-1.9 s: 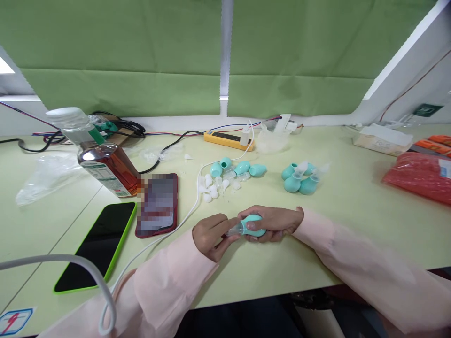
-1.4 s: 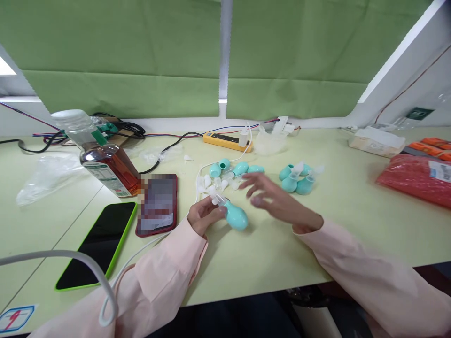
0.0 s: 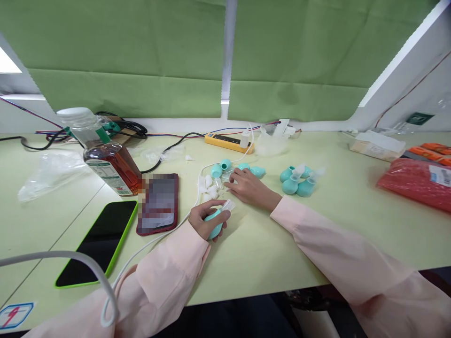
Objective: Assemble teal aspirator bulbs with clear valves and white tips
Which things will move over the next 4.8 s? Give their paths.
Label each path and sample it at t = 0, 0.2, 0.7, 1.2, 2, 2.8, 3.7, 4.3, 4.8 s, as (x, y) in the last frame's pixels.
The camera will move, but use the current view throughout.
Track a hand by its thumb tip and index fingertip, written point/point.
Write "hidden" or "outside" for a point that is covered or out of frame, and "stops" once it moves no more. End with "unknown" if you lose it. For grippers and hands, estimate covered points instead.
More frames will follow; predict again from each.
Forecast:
teal aspirator bulb: (215, 223) (214, 224) (215, 220) (218, 231) (221, 235) (271, 188) stops
clear plastic valve: (228, 207) (228, 207) (231, 213) (235, 223) (237, 226) (275, 176) hidden hidden hidden
clear plastic valve: hidden hidden hidden hidden (240, 186) (240, 186) (240, 186) (241, 186) (241, 201)
white silicone tip: (229, 185) (234, 187) (242, 208) (244, 218) (247, 222) (278, 170) hidden hidden hidden
left hand: (233, 210)/(230, 204) (234, 209)/(230, 204) (236, 219)/(233, 210) (237, 227)/(238, 214) (240, 234)/(244, 218) (230, 224)/(238, 221) (208, 203)/(218, 188) (208, 203)/(218, 195) (213, 208)/(219, 201)
right hand: (231, 188)/(226, 186) (236, 190)/(233, 188) (248, 214)/(241, 204) (252, 225)/(242, 214) (252, 231)/(242, 218) (278, 173)/(277, 178) (254, 188)/(242, 178) (244, 195)/(240, 195) (239, 205)/(237, 198)

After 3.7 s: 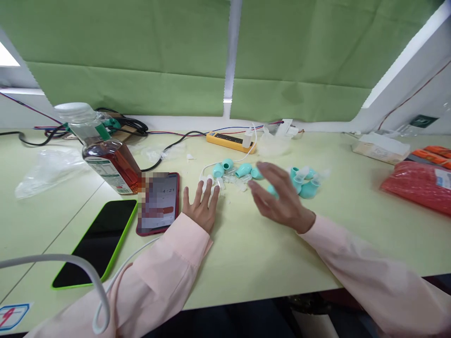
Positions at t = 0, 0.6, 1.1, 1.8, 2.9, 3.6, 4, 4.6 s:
clear plastic valve: (242, 186) (243, 187) (244, 202) (240, 206) (245, 204) (247, 218) (246, 222) (248, 217)
small white valve plug: hidden hidden hidden hidden (234, 194) (240, 215) (240, 219) (242, 215)
left hand: (210, 203)/(220, 188) (209, 203)/(219, 195) (214, 208)/(221, 201) (220, 215)/(224, 207) (234, 195)/(238, 197) (241, 216)/(240, 212) (243, 223)/(241, 217) (239, 223)/(250, 212)
right hand: (257, 189)/(246, 178) (246, 195)/(242, 196) (242, 206)/(240, 199) (242, 205)/(238, 197) (245, 209)/(242, 197) (250, 223)/(241, 206) (249, 227)/(238, 209) (250, 219)/(242, 205)

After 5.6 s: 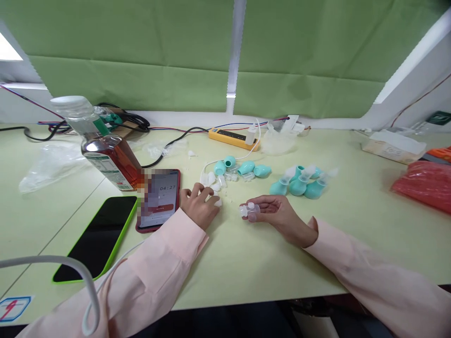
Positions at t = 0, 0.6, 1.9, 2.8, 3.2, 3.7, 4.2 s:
teal aspirator bulb: (230, 162) (230, 162) (230, 162) (230, 212) (226, 222) (226, 226) (227, 228)
clear plastic valve: (250, 212) (249, 216) (247, 216) (261, 216) (253, 224) (252, 227) (250, 228)
left hand: (216, 205)/(219, 202) (225, 209)/(223, 205) (230, 168)/(226, 156) (237, 224)/(234, 203) (246, 235)/(242, 220) (247, 237)/(241, 222) (248, 240)/(241, 220)
right hand: (250, 218)/(246, 204) (250, 225)/(247, 214) (246, 222)/(247, 215) (260, 223)/(260, 215) (258, 234)/(252, 225) (252, 236)/(247, 226) (249, 239)/(246, 231)

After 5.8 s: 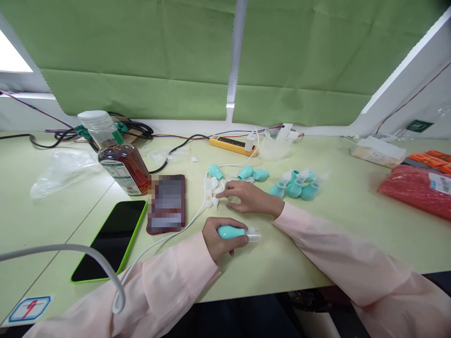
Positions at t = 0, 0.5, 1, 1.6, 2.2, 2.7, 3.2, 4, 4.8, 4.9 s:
teal aspirator bulb: (229, 232) (224, 226) (221, 226) (223, 229) (223, 231) (277, 159) (282, 170) stops
clear plastic valve: (253, 235) (248, 227) (245, 227) (245, 227) (245, 229) (299, 146) hidden hidden hidden hidden
white silicone tip: (218, 192) (231, 197) (258, 225) (254, 228) (254, 230) (313, 141) hidden hidden hidden hidden
left hand: (251, 239)/(248, 232) (247, 232)/(241, 224) (246, 230)/(239, 223) (248, 234)/(241, 227) (247, 235)/(243, 229) (231, 214)/(233, 200) (233, 222)/(240, 220) (234, 227)/(243, 229) stops
right hand: (229, 205)/(219, 200) (236, 202)/(235, 204) (264, 229)/(261, 223) (261, 235)/(259, 238) (258, 238)/(260, 239) (318, 140)/(319, 141) (292, 155)/(296, 156) (233, 188)/(228, 183) (231, 194)/(230, 192) (229, 196)/(230, 198)

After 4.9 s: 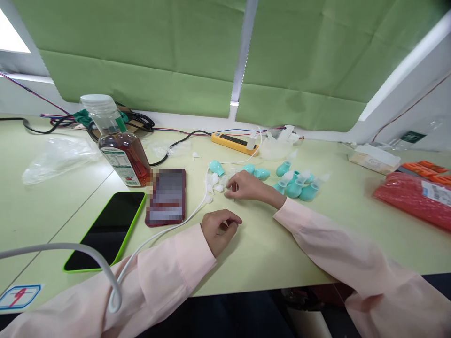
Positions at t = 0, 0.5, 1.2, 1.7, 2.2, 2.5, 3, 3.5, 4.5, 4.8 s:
clear plastic valve: hidden (249, 179) (250, 179) (241, 214) (243, 216) (244, 213) (245, 215) (245, 213) (241, 214) (239, 214)
small white valve plug: (227, 192) (233, 207) (234, 210) (234, 212) (236, 214) (236, 213) hidden hidden hidden hidden
left hand: (235, 223)/(243, 227) (235, 211)/(235, 210) (235, 214)/(234, 210) (234, 217)/(238, 212) (238, 218)/(242, 214) (237, 218)/(240, 215) (234, 220)/(240, 212) (231, 224)/(245, 207) (242, 212)/(244, 211) (240, 212)/(242, 209)
right hand: (230, 193)/(230, 194) (234, 209)/(239, 217) (256, 186)/(245, 181) (241, 208)/(240, 209) (241, 218)/(238, 216) (242, 216)/(240, 216) (243, 215)/(244, 218) (245, 212)/(244, 215) (251, 194)/(247, 176) (235, 185)/(226, 174)

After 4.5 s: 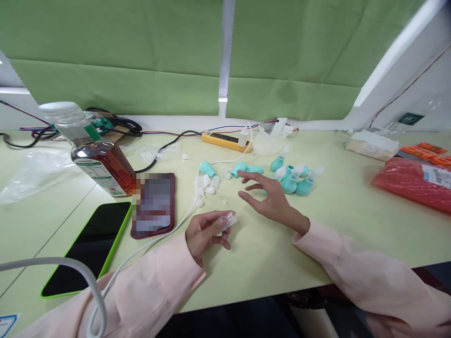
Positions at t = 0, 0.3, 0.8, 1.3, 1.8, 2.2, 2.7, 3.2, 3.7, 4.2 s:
teal aspirator bulb: (206, 169) (206, 169) (204, 167) (254, 207) (240, 232) (236, 239) (244, 227) (241, 242) (237, 246) (236, 240)
clear plastic valve: (227, 222) (226, 221) (219, 216) (216, 215) (216, 218) (216, 219) (215, 221) (217, 231) (216, 238) (212, 240)
left hand: (230, 218)/(235, 215) (229, 217)/(233, 213) (222, 210)/(229, 213) (227, 217)/(226, 207) (221, 213)/(221, 204) (223, 215)/(221, 211) (219, 212)/(216, 224) (213, 213)/(208, 237) (212, 219)/(203, 245) (207, 220)/(201, 247)
right hand: (241, 196)/(236, 177) (225, 187)/(215, 175) (204, 168)/(201, 161) (253, 221)/(255, 197) (239, 246)/(236, 222) (231, 255)/(231, 228) (234, 233)/(236, 223) (232, 247)/(229, 233) (227, 252)/(225, 240) (223, 263)/(225, 233)

